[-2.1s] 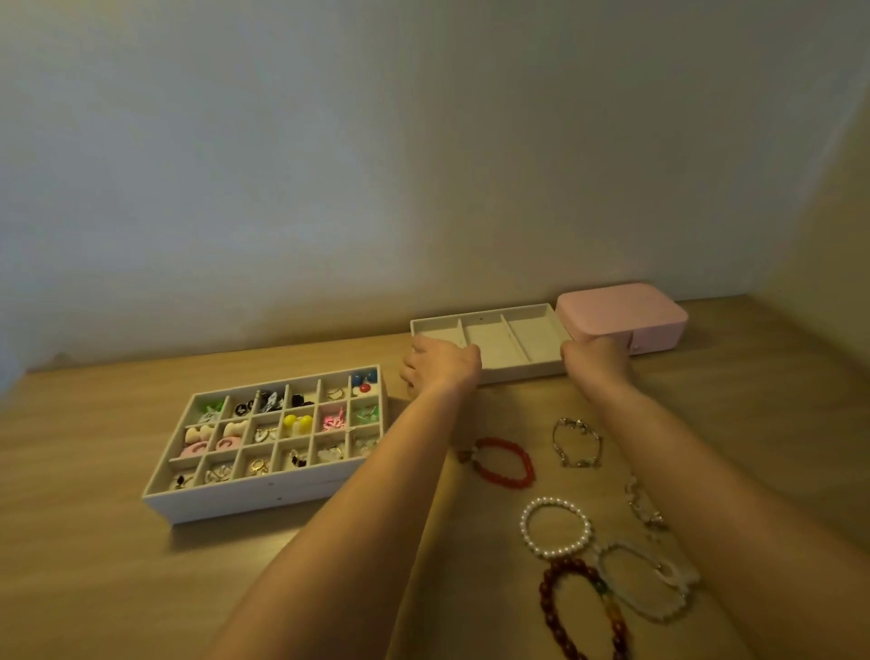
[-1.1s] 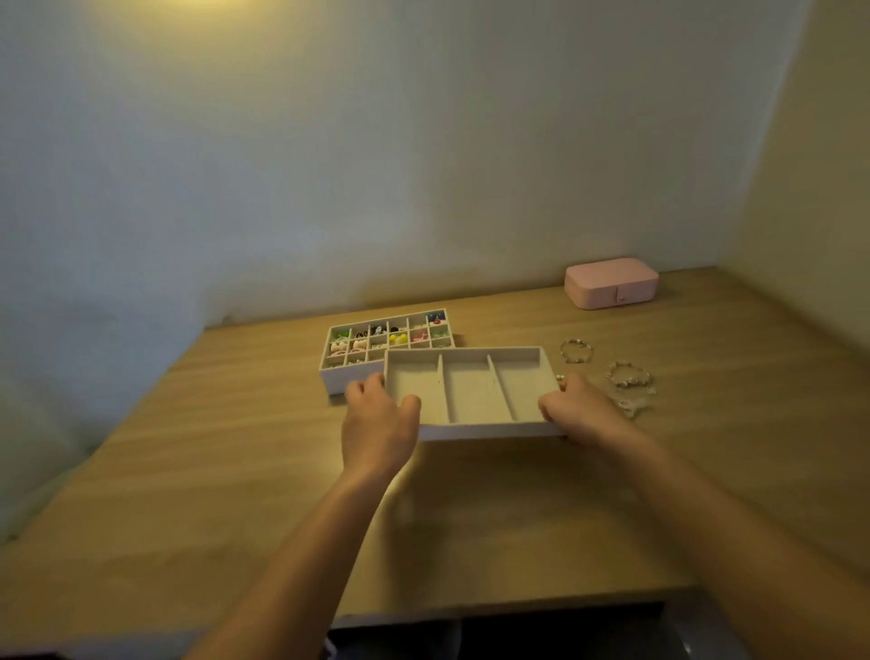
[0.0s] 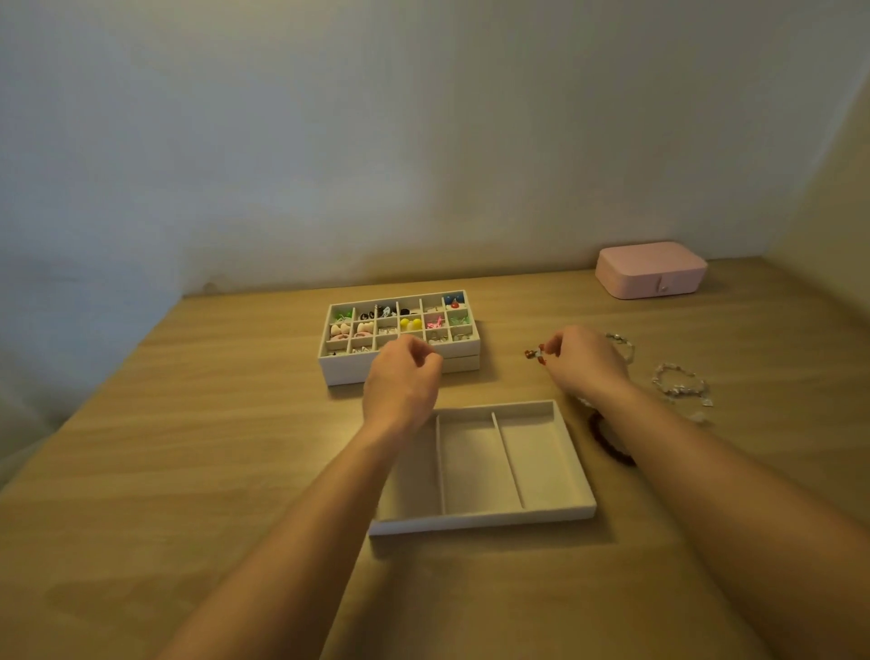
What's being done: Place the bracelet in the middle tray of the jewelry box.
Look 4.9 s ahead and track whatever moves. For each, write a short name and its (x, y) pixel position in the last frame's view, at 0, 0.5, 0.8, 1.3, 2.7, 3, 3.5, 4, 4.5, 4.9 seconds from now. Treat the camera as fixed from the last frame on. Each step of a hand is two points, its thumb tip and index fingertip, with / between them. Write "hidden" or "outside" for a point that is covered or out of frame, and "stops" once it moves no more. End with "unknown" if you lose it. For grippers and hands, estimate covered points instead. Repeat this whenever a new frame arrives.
red bead bracelet: (540, 354) (533, 357) (493, 361) (431, 379) (404, 449) stops
left hand: (432, 353)/(435, 355) (440, 354)/(444, 349) (437, 355)/(449, 360) (420, 379)/(424, 362) (386, 434)/(387, 429) (388, 423)/(388, 415) (382, 420)/(395, 418) (383, 429)/(395, 448) (380, 424)/(395, 439) (393, 401)/(409, 402)
right hand: (546, 354)/(542, 352) (537, 347)/(538, 356) (494, 325)/(481, 334) (445, 360)/(439, 374) (415, 431)/(410, 433) (414, 427)/(409, 425) (411, 421)/(402, 418) (432, 422)/(402, 428) (430, 419)/(403, 426) (458, 384)/(438, 386)

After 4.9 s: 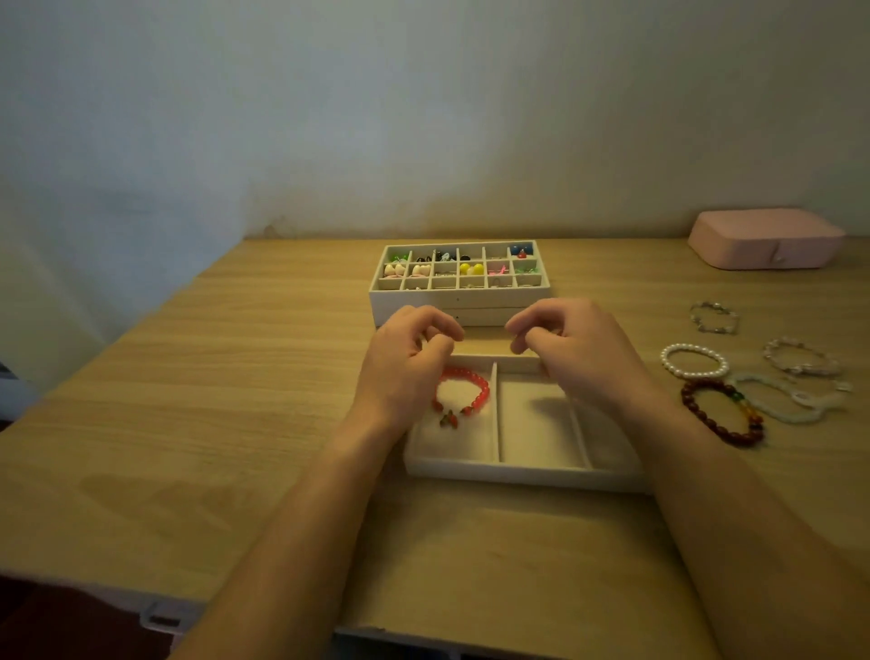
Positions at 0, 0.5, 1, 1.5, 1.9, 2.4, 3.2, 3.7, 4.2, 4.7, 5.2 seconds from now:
white pearl bracelet: (695, 362) (677, 361) (671, 321) (689, 303) (653, 326) (519, 354) (458, 436) stops
left hand: (448, 333)/(466, 338) (673, 307)/(689, 303) (646, 316)/(660, 303) (644, 306)/(644, 292) (641, 306)/(647, 297) (516, 335)/(518, 329) (453, 412)/(450, 407) (439, 401)/(443, 402) (434, 397)/(448, 407) (437, 391)/(453, 402) (570, 354)/(584, 365)
right hand: (524, 326)/(501, 326) (675, 361)/(670, 351) (671, 319)/(669, 333) (714, 278)/(690, 282) (688, 307)/(657, 296) (536, 348)/(533, 338) (466, 425)/(464, 423) (462, 418)/(469, 415) (477, 404)/(461, 413) (483, 390)/(462, 405) (669, 374)/(660, 376)

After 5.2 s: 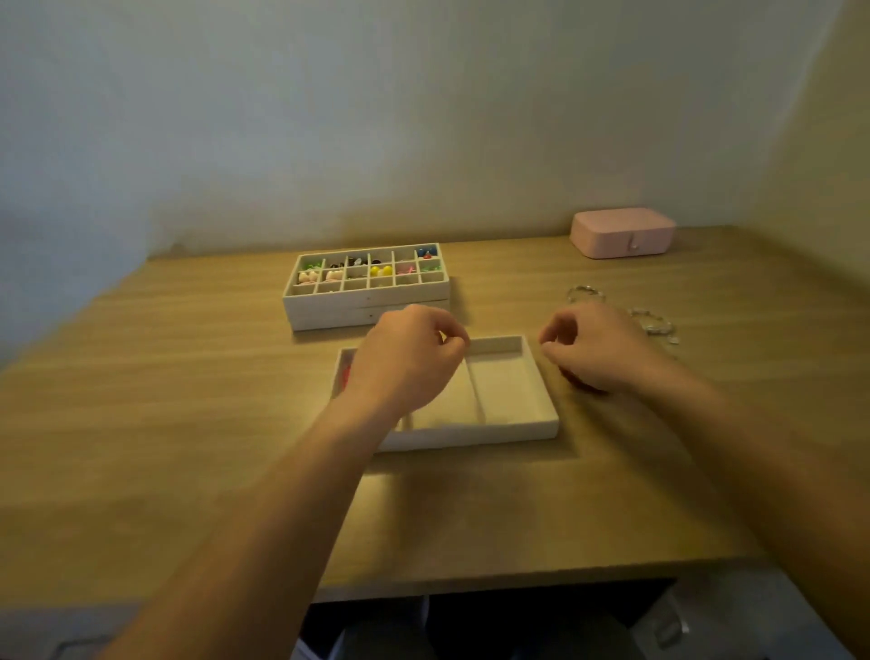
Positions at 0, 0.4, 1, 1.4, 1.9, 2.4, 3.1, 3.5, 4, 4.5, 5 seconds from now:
dark brown bracelet with rainbow beads: (582, 382) (576, 362) (477, 299) (445, 321) (442, 349) (433, 360) (435, 373) stops
left hand: (458, 331)/(472, 340) (545, 320)/(555, 328) (471, 298)/(479, 289) (432, 318)/(442, 300) (416, 341)/(434, 320) (430, 347)/(431, 328) (419, 346)/(429, 336) (411, 362)/(433, 365) (436, 393)/(439, 379) (434, 384)/(438, 365) (432, 336)/(444, 334)
right hand: (543, 343)/(537, 345) (569, 374)/(562, 355) (494, 265)/(489, 255) (454, 299)/(455, 290) (453, 326)/(447, 320) (441, 341)/(440, 332) (442, 345)/(438, 337) (463, 363)/(435, 366) (447, 391)/(427, 360) (455, 370)/(432, 345) (471, 325)/(452, 312)

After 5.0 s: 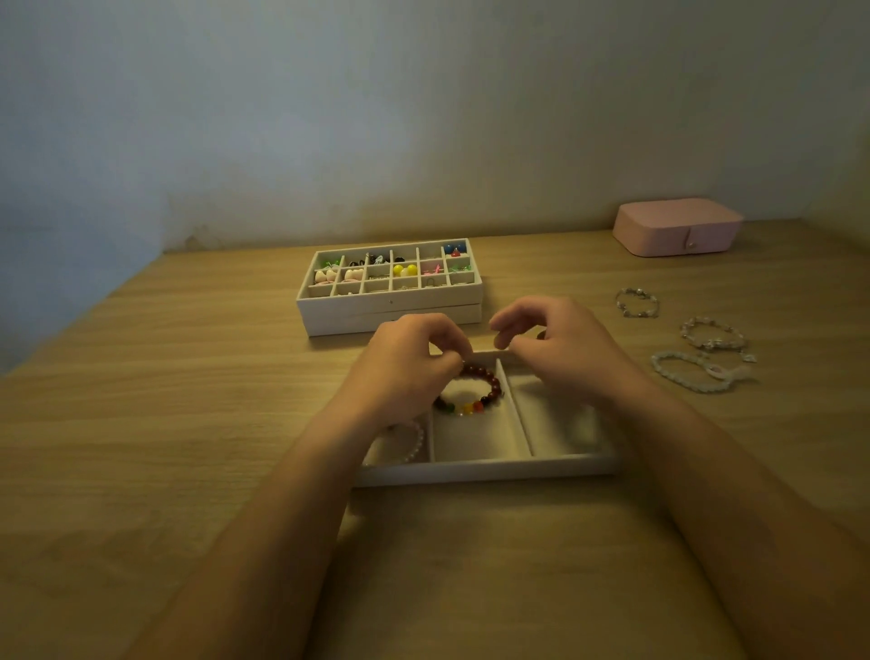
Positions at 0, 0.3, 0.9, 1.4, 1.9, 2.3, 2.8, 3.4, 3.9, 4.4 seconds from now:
pale translucent bead bracelet: (695, 372) (695, 366) (697, 357) (639, 335) (527, 366) (480, 392) (477, 420) (477, 435) (488, 431) (491, 436)
left hand: (463, 350)/(477, 348) (558, 324)/(570, 328) (645, 348)/(654, 322) (603, 319)/(610, 318) (517, 315)/(526, 302) (460, 357)/(456, 350) (453, 400)/(448, 382) (455, 400)/(460, 383) (474, 415)/(481, 415) (480, 445)/(475, 425)
right hand: (507, 336)/(486, 322) (612, 322)/(590, 313) (684, 332)/(673, 332) (643, 297)/(621, 302) (526, 356)/(505, 326) (482, 370)/(478, 345) (487, 389)/(485, 371) (489, 400)/(463, 377) (480, 400)/(471, 391) (485, 405)/(467, 398)

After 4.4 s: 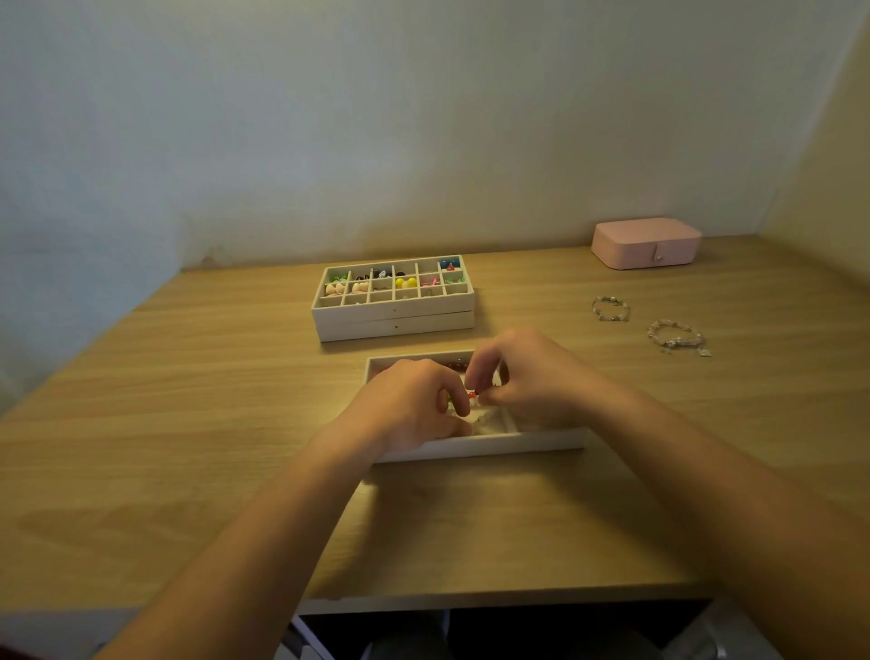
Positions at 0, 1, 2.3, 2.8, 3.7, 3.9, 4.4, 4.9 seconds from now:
pale pink charm bracelet: (676, 335) (676, 335) (591, 302) (567, 318) (547, 306) (541, 314) (539, 354) (531, 366)
left hand: (475, 426)/(470, 410) (545, 345)/(548, 351) (578, 294)/(584, 288) (582, 271)/(575, 270) (544, 286)/(548, 269) (531, 299)/(535, 284) (522, 352)/(524, 331) (521, 358)/(520, 343)
right hand: (478, 394)/(463, 387) (570, 326)/(554, 323) (599, 268)/(580, 277) (582, 288)/(574, 301) (558, 321)/(558, 297) (554, 314)/(557, 294) (552, 351)/(550, 342) (540, 359)/(539, 353)

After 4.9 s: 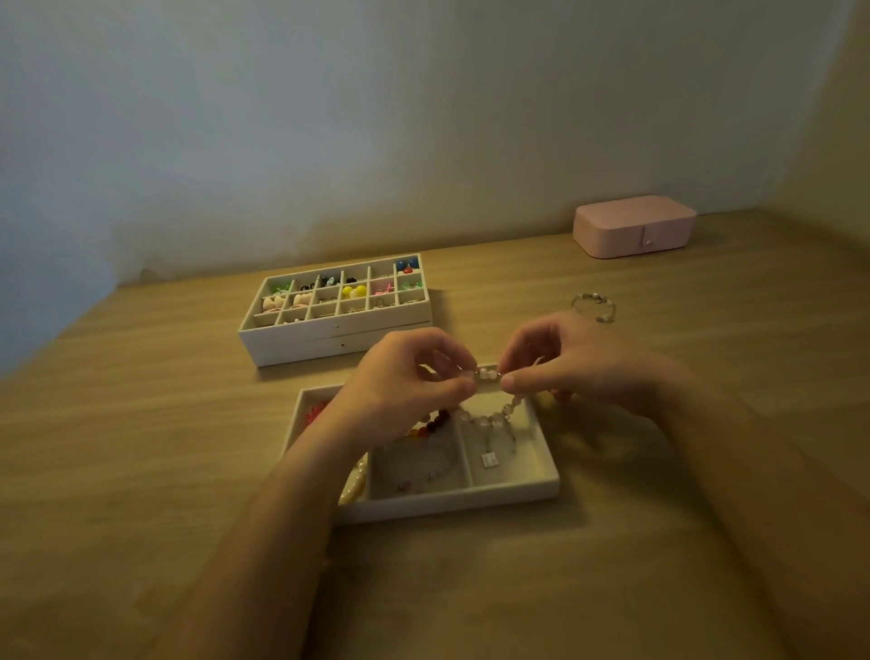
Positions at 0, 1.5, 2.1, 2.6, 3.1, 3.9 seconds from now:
thin silver bracelet: (593, 308) hidden (574, 330) (528, 333) (513, 336) (492, 345)
left hand: (476, 385)/(475, 367) (488, 348)/(507, 355) (506, 334)/(522, 337) (519, 334)/(508, 301) (492, 312)/(503, 319) (477, 319)/(486, 330)
right hand: (500, 386)/(500, 377) (565, 335)/(552, 312) (569, 334)/(568, 339) (522, 306)/(516, 322) (522, 314)/(504, 304) (519, 357)/(509, 329)

